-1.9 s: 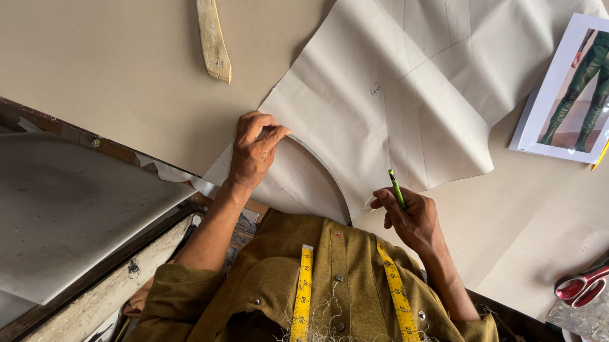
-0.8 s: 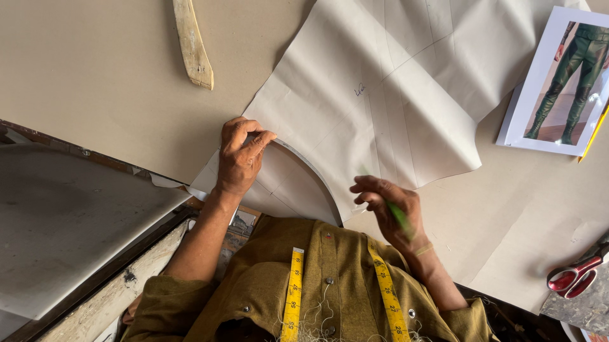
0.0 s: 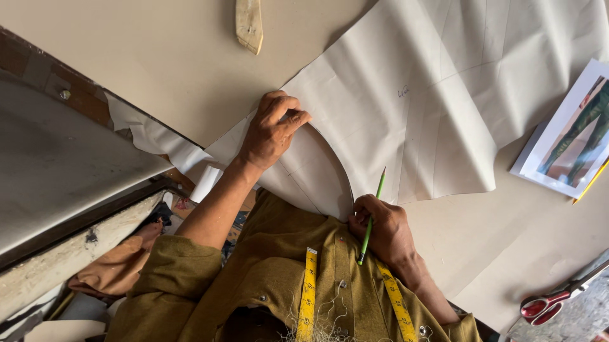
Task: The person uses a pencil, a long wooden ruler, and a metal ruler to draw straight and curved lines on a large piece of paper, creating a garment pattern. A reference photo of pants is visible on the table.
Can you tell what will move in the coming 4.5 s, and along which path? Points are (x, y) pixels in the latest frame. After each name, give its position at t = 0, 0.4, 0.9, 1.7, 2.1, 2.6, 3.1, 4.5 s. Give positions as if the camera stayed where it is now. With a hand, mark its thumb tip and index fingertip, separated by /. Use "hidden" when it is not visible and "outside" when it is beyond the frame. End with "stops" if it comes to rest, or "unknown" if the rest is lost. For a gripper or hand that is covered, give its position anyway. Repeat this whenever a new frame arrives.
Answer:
green pencil: (373, 216) (376, 217) (422, 209) (392, 201) (371, 184) (381, 208) (401, 211) (349, 197)
left hand: (297, 118)/(307, 116) (297, 119)/(308, 117) (299, 120)/(310, 115) (299, 121)/(310, 115) (297, 120)/(309, 114) (298, 119)/(309, 112) (297, 119)/(309, 111) (295, 116)/(302, 104)
right hand: (352, 216)/(357, 211) (356, 215)/(361, 210) (398, 196)/(403, 197) (383, 182)/(378, 174) (352, 170)/(350, 164) (362, 192)/(362, 190) (378, 197)/(371, 195) (351, 198)/(353, 201)

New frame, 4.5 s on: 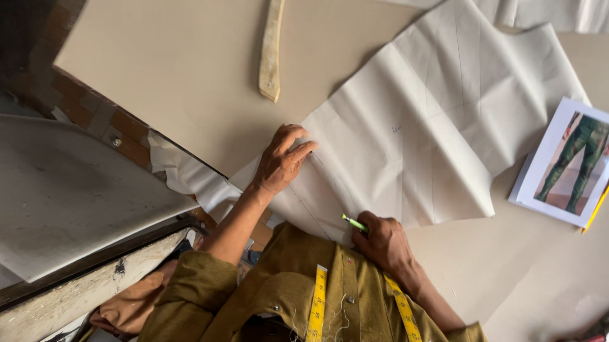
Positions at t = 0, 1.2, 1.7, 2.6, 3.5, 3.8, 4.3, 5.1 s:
green pencil: (358, 225) (357, 220) (353, 202) (364, 222) (377, 228) (361, 227) (358, 221) (355, 211)
flexible metal ruler: (332, 182) (334, 174) (348, 154) (325, 182) (358, 180) (337, 178) (329, 175) (327, 172)
left hand: (306, 150)/(313, 139) (310, 188)/(312, 181) (326, 120)/(324, 111) (288, 154)/(284, 146) (283, 121)/(275, 98) (308, 132)/(307, 119) (303, 150)/(305, 149) (302, 151)/(301, 151)
right hand: (359, 226)/(362, 229) (367, 216)/(366, 217) (361, 205)/(365, 209) (363, 220)/(370, 233) (366, 219)/(370, 225) (355, 219)/(361, 226) (360, 220)/(365, 229) (344, 221)/(355, 226)

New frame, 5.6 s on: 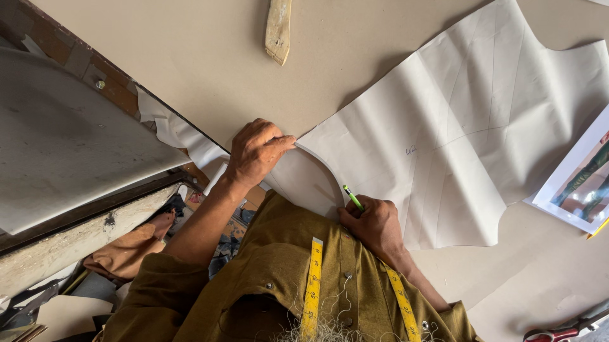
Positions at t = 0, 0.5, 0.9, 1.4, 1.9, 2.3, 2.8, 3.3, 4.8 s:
green pencil: (354, 199) (356, 199) (356, 198) (358, 198) (362, 197) (384, 189) (359, 198) (362, 197) (426, 268)
flexible metal ruler: (322, 162) (320, 168) (313, 167) (317, 166) (317, 166) (317, 168) (319, 166) (320, 167) (392, 197)
large white pattern paper: (424, 156) (424, 156) (424, 156) (424, 156) (424, 156) (424, 156) (424, 156) (424, 156) (476, 90)
left hand: (294, 146)/(294, 139) (278, 139)/(292, 137) (271, 144)/(281, 142) (272, 150)/(282, 147) (271, 151)/(281, 148) (273, 151)/(281, 146) (272, 150)/(281, 146) (274, 151)/(281, 147) (401, 93)/(431, 50)
right hand: (342, 211)/(350, 216) (345, 214)/(353, 219) (338, 214)/(353, 220) (342, 212)/(354, 219) (339, 211)/(355, 218) (361, 194)/(366, 204) (344, 214)/(352, 220) (347, 215)/(355, 221) (420, 257)/(422, 247)

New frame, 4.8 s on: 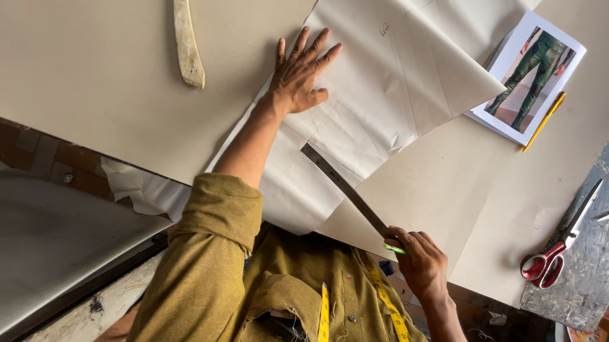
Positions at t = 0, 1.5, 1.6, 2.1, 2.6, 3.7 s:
green pencil: (397, 250) (370, 245) (372, 245) (389, 248) (397, 248) (505, 220)
flexible metal ruler: (348, 191) (336, 216) (340, 219) (342, 224) (345, 230) (510, 199)
large white pattern paper: (381, 71) (412, 118) stops
left hand: (325, 91)/(338, 44) (337, 193)/(350, 172) (328, 222)/(335, 203) (309, 207)/(320, 215) (314, 215)/(318, 217) (252, 237)/(239, 222)
right hand: (390, 240)/(388, 231) (387, 245)/(379, 235) (390, 245)/(381, 236) (400, 245)/(394, 237) (404, 245)/(397, 238) (489, 216)/(511, 216)

